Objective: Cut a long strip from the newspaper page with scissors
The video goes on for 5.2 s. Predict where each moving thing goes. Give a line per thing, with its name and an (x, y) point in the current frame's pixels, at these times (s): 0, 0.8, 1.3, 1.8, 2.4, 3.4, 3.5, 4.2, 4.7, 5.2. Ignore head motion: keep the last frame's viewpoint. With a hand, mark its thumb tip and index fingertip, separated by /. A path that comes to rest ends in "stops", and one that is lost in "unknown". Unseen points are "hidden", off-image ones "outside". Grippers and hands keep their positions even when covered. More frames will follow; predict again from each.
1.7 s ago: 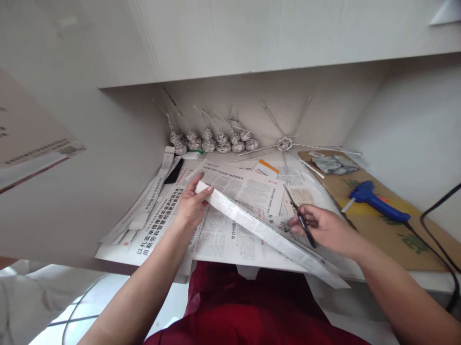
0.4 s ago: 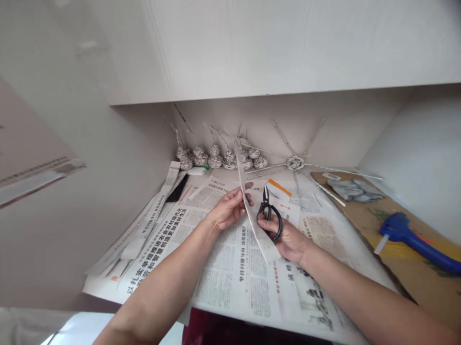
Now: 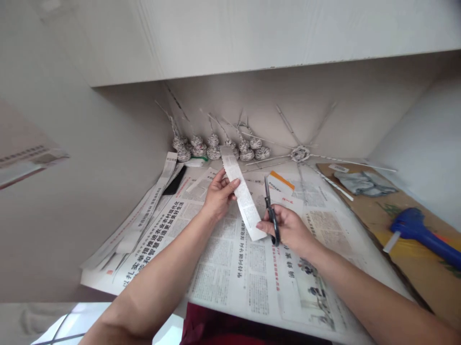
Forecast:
black-handled scissors: (271, 213) (266, 220) (261, 232) (263, 230) (269, 218) (270, 227) (272, 226) (271, 223) (278, 226) (274, 226)
long folded newspaper strip: (242, 195) (240, 183) (233, 177) (236, 178) (243, 184) (247, 189) (250, 194) (248, 192) (253, 202) (252, 201)
left hand: (241, 180)/(232, 168) (245, 185)/(246, 183) (232, 177)/(233, 176) (237, 180)/(238, 179) (252, 194)/(248, 184) (246, 191)/(247, 188) (250, 194)/(251, 190) (247, 189)/(248, 188) (256, 200)/(255, 199) (248, 189)/(249, 191)
right hand: (257, 224)/(265, 220) (260, 219)/(264, 231) (254, 232)/(256, 245) (257, 226)/(256, 243) (272, 213)/(257, 232) (270, 214)/(259, 239) (273, 213)/(259, 238) (264, 215)/(266, 240) (272, 215)/(266, 241) (262, 219)/(267, 240)

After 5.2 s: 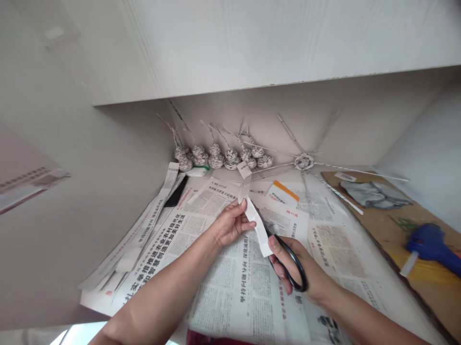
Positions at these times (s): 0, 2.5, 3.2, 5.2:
long folded newspaper strip: (254, 217) (266, 240) (265, 244) (265, 246)
left hand: (250, 203)/(251, 205) (260, 219)/(259, 217) stops

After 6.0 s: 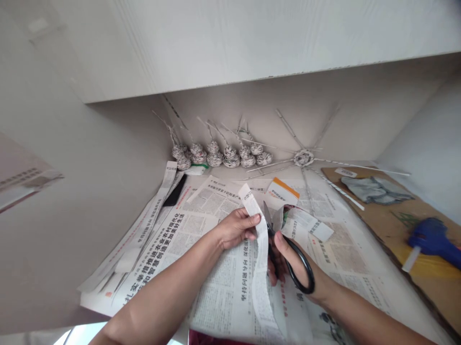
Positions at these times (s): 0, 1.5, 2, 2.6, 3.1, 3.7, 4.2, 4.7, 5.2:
black-handled scissors: (281, 244) (280, 249) (276, 247) (275, 245) (277, 245) (282, 234) (277, 234) stops
long folded newspaper strip: (261, 249) (263, 257) (260, 257) (257, 259) (251, 265) (254, 222) outside (148, 202) (147, 216)
left hand: (262, 219)/(263, 218) (263, 219)/(263, 219) (258, 211)/(262, 211) (260, 215)/(262, 213) (262, 219)/(263, 221) (211, 185)/(209, 191) outside (161, 167)/(158, 166) (221, 208)/(224, 194)
right hand: (276, 234)/(270, 270) (269, 237)/(274, 263) (269, 235)/(269, 261) (271, 235)/(269, 257) (273, 236)/(271, 256) (269, 236)/(277, 245) (266, 234)/(272, 244) (266, 233)/(273, 242) (264, 236)/(278, 246)

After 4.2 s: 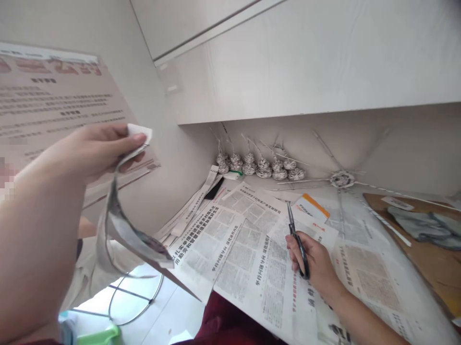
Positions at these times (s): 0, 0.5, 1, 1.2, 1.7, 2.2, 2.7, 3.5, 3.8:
black-handled scissors: (296, 240) (296, 238) (295, 238) (298, 235) (304, 234) (326, 224) (350, 256) (368, 282) (393, 303)
long folded newspaper strip: (119, 216) (194, 194) (191, 205) stops
newspaper page: (261, 208) (261, 208) (261, 208) (266, 210) (268, 215) (269, 220) (262, 221) stops
left hand: (150, 142)/(148, 151) (209, 169)/(207, 168) (249, 209)/(253, 198) (265, 240)/(275, 222) (267, 237)/(283, 235) (266, 235)/(283, 233) (267, 234)/(282, 229) (286, 247)/(281, 232) (286, 244)/(280, 234)
right hand: (286, 236)/(291, 249) (286, 235)/(291, 247) (284, 238)/(296, 251) (285, 235)/(295, 248) (294, 227)/(295, 242) (308, 220)/(315, 232) (326, 251)/(338, 261) (361, 289)/(377, 294) (408, 312)/(419, 310)

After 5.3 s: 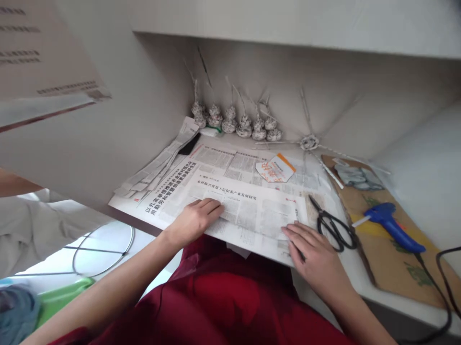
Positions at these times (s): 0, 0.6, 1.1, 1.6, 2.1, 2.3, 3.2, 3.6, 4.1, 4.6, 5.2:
left hand: (215, 214)/(224, 209) (209, 220)/(223, 213) (217, 221)/(233, 217) (207, 206)/(208, 208) (207, 202)/(203, 201) (208, 202)/(202, 198) (203, 197)/(197, 191) (201, 196)/(195, 191) (201, 196)/(194, 188) (196, 194)/(191, 185) (192, 192)/(187, 184)
right hand: (292, 241)/(282, 230) (304, 247)/(294, 234) (272, 235)/(261, 227) (281, 229)/(280, 231) (279, 221)/(285, 226) (278, 219)/(289, 226) (278, 219)/(292, 227) (278, 225)/(293, 233) stops

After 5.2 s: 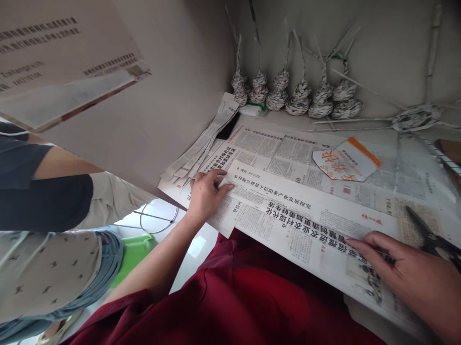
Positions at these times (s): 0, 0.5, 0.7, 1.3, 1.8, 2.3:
left hand: (232, 184)/(226, 175) (229, 183)/(226, 175) (229, 183)/(227, 175) (229, 184)/(225, 182) (230, 184)/(224, 185) (230, 183)/(223, 185)

